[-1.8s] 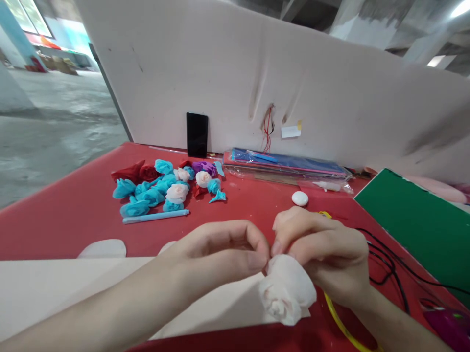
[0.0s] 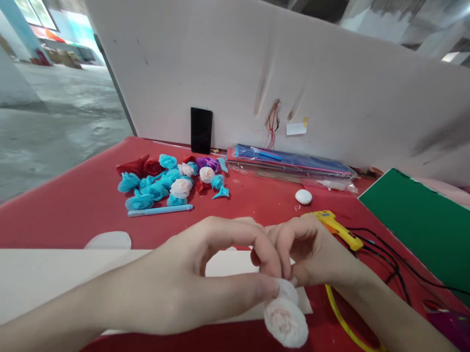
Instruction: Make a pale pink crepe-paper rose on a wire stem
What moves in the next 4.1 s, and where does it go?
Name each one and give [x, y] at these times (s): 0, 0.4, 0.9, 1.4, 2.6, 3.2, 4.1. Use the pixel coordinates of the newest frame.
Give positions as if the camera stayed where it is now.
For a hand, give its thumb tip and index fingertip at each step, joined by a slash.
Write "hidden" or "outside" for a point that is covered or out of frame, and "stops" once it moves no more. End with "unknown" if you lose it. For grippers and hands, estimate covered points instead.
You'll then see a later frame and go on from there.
pale pink crepe-paper rose on wire stem: [285, 315] [283, 327] [309, 246] [297, 223] [284, 221] [274, 224] [284, 234]
left hand: [284, 282]/[275, 297] [283, 292]/[274, 311] [279, 249]/[293, 235] [275, 244]/[278, 213] [272, 224]/[263, 207] [274, 225]/[267, 215] [275, 240]/[274, 207]
right hand: [288, 319]/[289, 274] [281, 311]/[288, 287] [283, 243]/[288, 238] [283, 239]/[269, 223] [280, 228]/[288, 215] [267, 234]/[282, 219] [278, 238]/[288, 234]

